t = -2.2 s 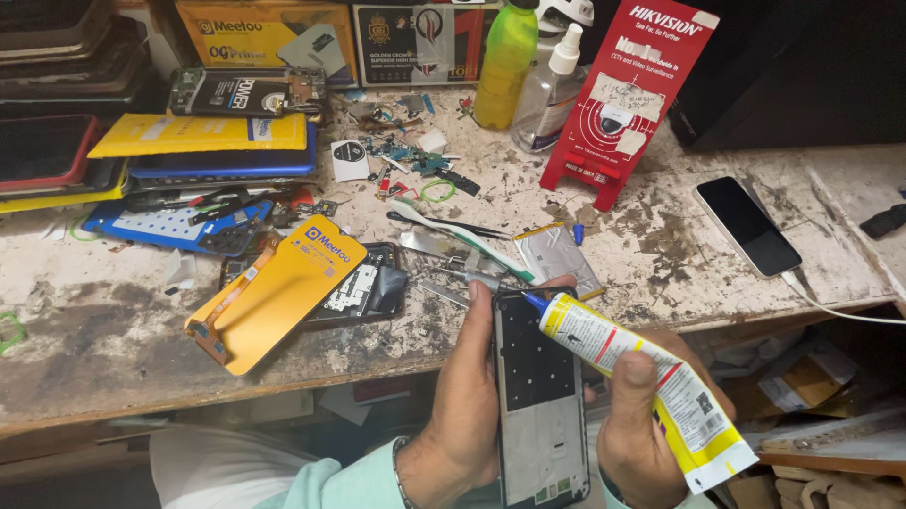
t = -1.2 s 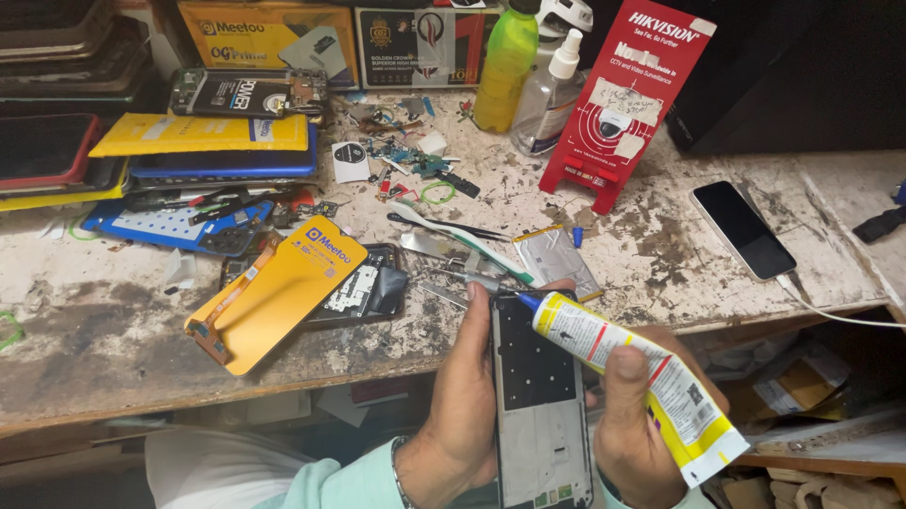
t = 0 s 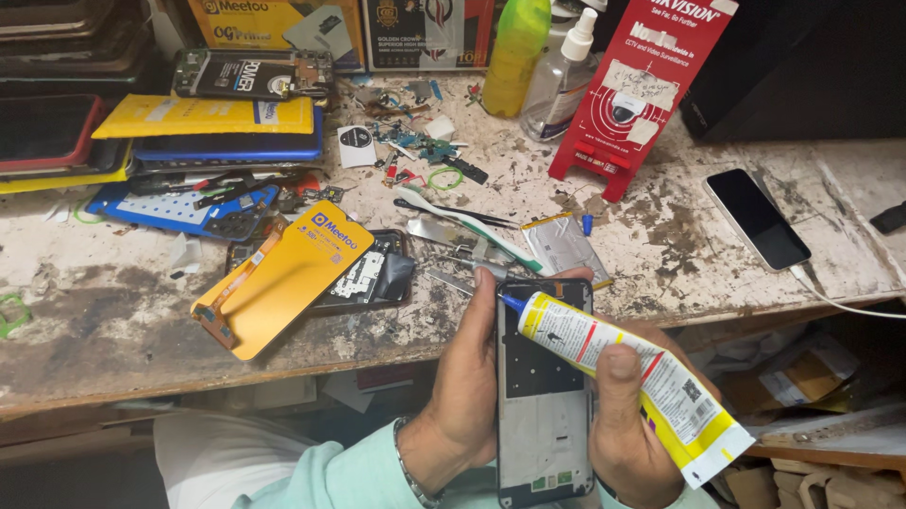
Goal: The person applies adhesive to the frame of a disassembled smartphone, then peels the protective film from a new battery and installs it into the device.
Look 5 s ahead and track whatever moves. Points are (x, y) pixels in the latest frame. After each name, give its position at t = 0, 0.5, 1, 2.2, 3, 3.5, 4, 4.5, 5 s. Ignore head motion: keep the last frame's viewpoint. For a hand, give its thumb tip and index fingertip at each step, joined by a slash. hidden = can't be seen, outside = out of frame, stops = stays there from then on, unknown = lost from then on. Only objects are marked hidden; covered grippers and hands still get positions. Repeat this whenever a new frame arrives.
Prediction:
black and grey smartphone frame: (544, 392) (540, 386) (539, 384) (538, 379) (529, 373) (524, 362) stops
yellow and white adhesive tube with blue nozzle: (636, 366) (637, 368) (628, 368) (628, 376) (614, 389) (608, 394) (605, 398) (613, 391) (613, 393)
left hand: (479, 268)/(589, 273) (471, 267)/(583, 268) (471, 267)/(583, 270) (464, 264)/(578, 262) (456, 258)/(571, 253) (450, 251)/(560, 245) (449, 249)/(557, 242) stops
right hand: (615, 345)/(604, 337) (618, 349)/(596, 330) (612, 346)/(590, 332) (610, 359)/(592, 344) (592, 363)/(575, 360) (589, 367)/(570, 368) (584, 368)/(572, 375) (588, 364)/(575, 362) (590, 365)/(574, 367)

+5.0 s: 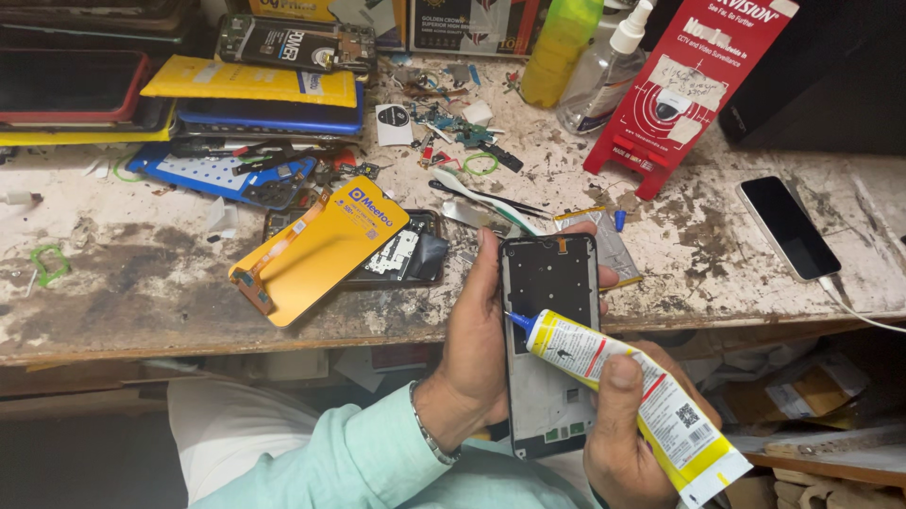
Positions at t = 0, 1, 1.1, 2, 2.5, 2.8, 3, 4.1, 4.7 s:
black and grey smartphone frame: (551, 345) (547, 343) (548, 344) (540, 332) (534, 326) (530, 314) (526, 310) (513, 253) (504, 245)
yellow and white adhesive tube with blue nozzle: (640, 386) (639, 388) (639, 389) (632, 401) (627, 405) (625, 406) (624, 407) (629, 386) (608, 378)
left hand: (478, 230)/(590, 227) (475, 226)/(587, 227) (474, 227)/(586, 228) (464, 222)/(574, 217) (457, 216)/(567, 209) (449, 205)/(558, 199) (445, 204)/(555, 192) (423, 149)/(535, 135) (408, 141)/(526, 125)
right hand: (619, 357)/(599, 359) (616, 357)/(598, 370) (616, 357)/(596, 371) (609, 365)/(594, 371) (605, 374)/(591, 379) (601, 376)/(590, 383) (602, 376)/(591, 386) (612, 352)/(602, 358) (588, 348)/(586, 345)

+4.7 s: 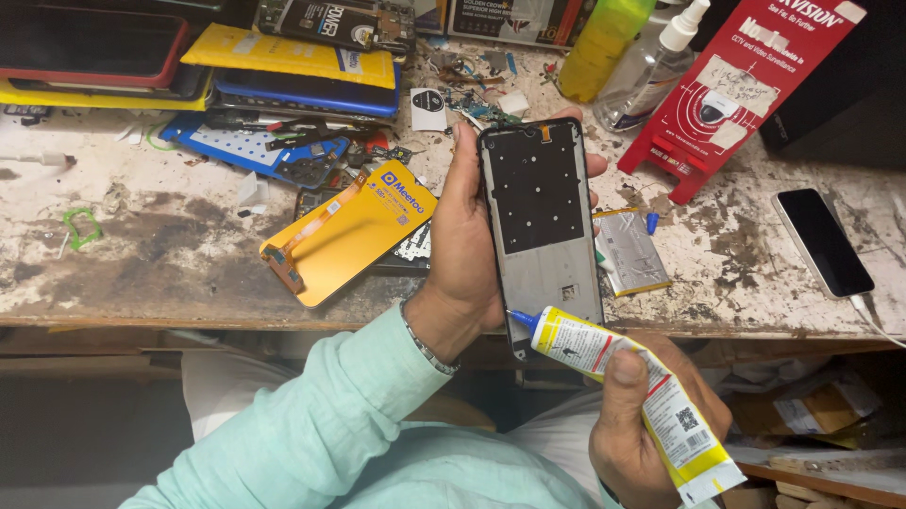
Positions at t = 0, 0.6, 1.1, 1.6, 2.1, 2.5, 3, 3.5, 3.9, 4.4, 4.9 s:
black and grey smartphone frame: (542, 238) (534, 229) (527, 224) (521, 213) (519, 207) (517, 204) stops
yellow and white adhesive tube with blue nozzle: (641, 380) (637, 378) (632, 383) (633, 386) (637, 390) (642, 391) (646, 397) (647, 396) (656, 391) (672, 390) (685, 386)
left hand: (453, 124)/(576, 115) (444, 115)/(565, 103) (436, 114)/(554, 98) (426, 104)/(549, 83) (422, 100)/(547, 76) (419, 96)/(545, 84) (402, 92)/(539, 65) stops
right hand: (624, 349)/(619, 346) (617, 347)/(611, 347) (617, 352)/(610, 355) (617, 358)/(611, 358) (617, 360)/(615, 361) (624, 364)/(617, 366) (635, 370)/(621, 369) (634, 366)/(625, 370) (641, 360)/(633, 368) (658, 362)/(656, 362) (673, 353)/(663, 358)

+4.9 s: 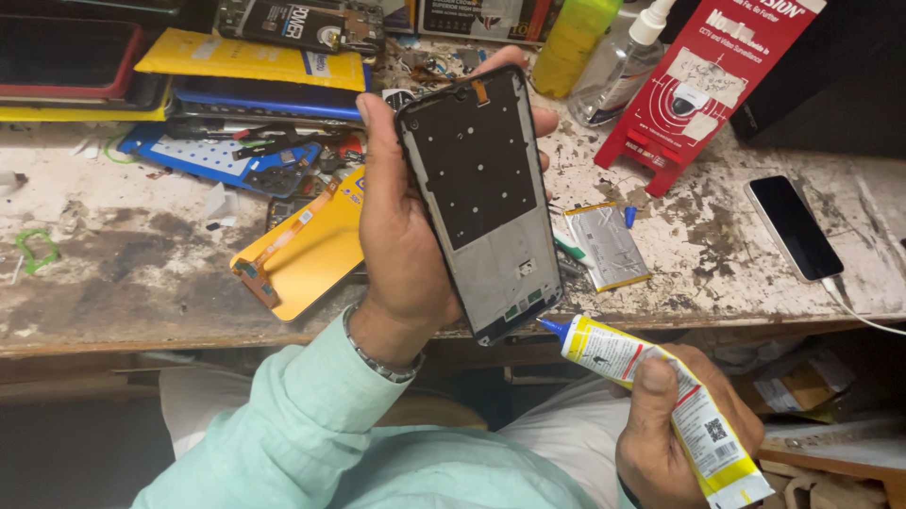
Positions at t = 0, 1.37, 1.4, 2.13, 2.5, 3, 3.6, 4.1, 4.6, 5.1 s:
black and grey smartphone frame: (481, 206) (480, 209) (480, 212) (517, 327) (523, 334) (526, 331) (521, 326) (524, 322) (528, 320) (545, 314)
yellow and white adhesive tube with blue nozzle: (665, 385) (684, 373) (685, 375) (729, 319) (698, 294) (684, 288) (681, 280) (684, 277) stops
left hand: (357, 99)/(508, 70) (353, 106)/(504, 69) (353, 108)/(502, 71) (431, 192)/(558, 189) (441, 194)/(571, 202) (448, 195)/(573, 203) (440, 196)/(564, 204) (438, 194)/(560, 198) (438, 192)/(559, 194) (459, 203)/(552, 196)
right hand: (651, 352)/(643, 357) (675, 342)/(661, 354) (676, 345)/(663, 357) (710, 296)/(723, 280) (651, 270)/(674, 253) (643, 263)/(663, 243) (645, 254)/(667, 236) (649, 248)/(669, 232) stops

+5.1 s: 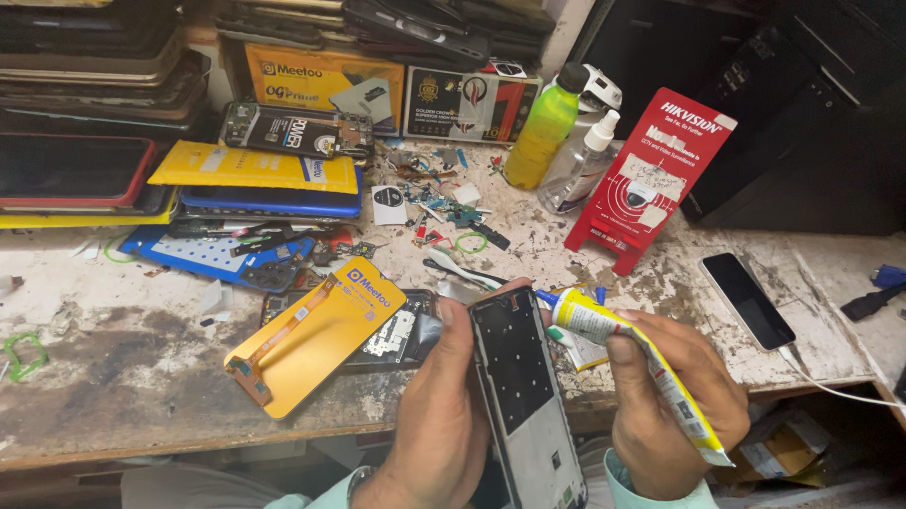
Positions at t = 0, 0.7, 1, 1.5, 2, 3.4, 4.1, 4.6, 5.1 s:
black and grey smartphone frame: (525, 400) (527, 399) (525, 400) (523, 399) (526, 400) (508, 390) (500, 377) (489, 365) (488, 365)
yellow and white adhesive tube with blue nozzle: (646, 356) (647, 362) (647, 367) (651, 371) (649, 375) (637, 389) (636, 393) (632, 395) (630, 396)
left hand: (444, 302)/(525, 289) (446, 307)/(518, 288) (444, 308)/(516, 288) (443, 308)/(513, 288) (446, 308)/(513, 285) (416, 297)/(486, 270) (403, 287)/(477, 261) (390, 279)/(461, 250) (387, 275)/(458, 248)
right hand: (616, 331)/(629, 321) (614, 338)/(629, 324) (614, 343)/(629, 330) (619, 344)/(631, 338) (617, 348)/(631, 335) (609, 365)/(624, 355) (609, 372)/(620, 360) (606, 373)/(621, 366) (602, 373)/(614, 367)

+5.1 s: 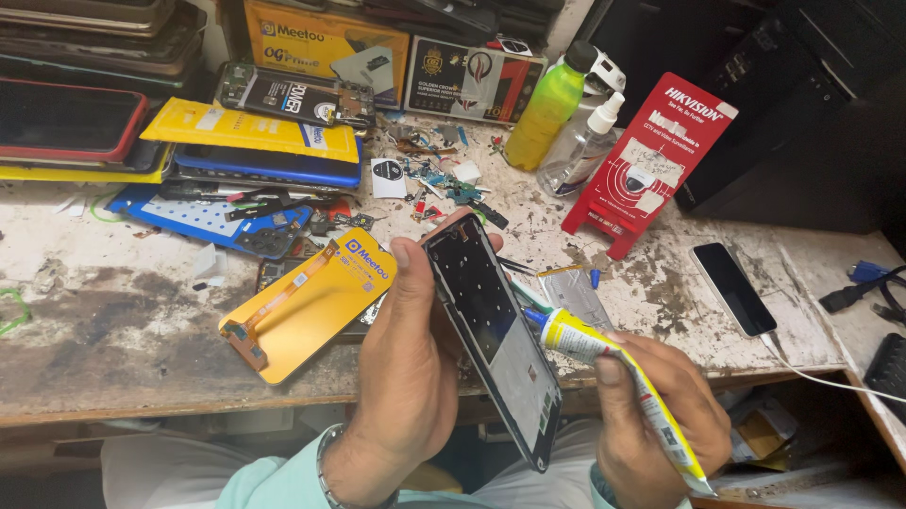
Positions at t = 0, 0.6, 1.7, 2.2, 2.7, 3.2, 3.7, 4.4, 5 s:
black and grey smartphone frame: (494, 339) (483, 333) (468, 322) (462, 318) (455, 315) (450, 310) (442, 304) (431, 298) (423, 293)
yellow and white adhesive tube with blue nozzle: (628, 376) (628, 379) (627, 384) (627, 386) (625, 388) (625, 389) stops
left hand: (396, 244)/(467, 221) (385, 243)/(454, 220) (359, 241)/(436, 209) (347, 233)/(438, 207) (337, 228)/(430, 206) (328, 224)/(421, 204) (314, 222)/(409, 194) (299, 220)/(400, 192) (287, 216)/(392, 192)
right hand: (602, 353)/(615, 348) (601, 356)/(613, 351) (600, 361)/(613, 353) (600, 363)/(611, 355) (598, 365)/(611, 357) (599, 368)/(610, 357) stops

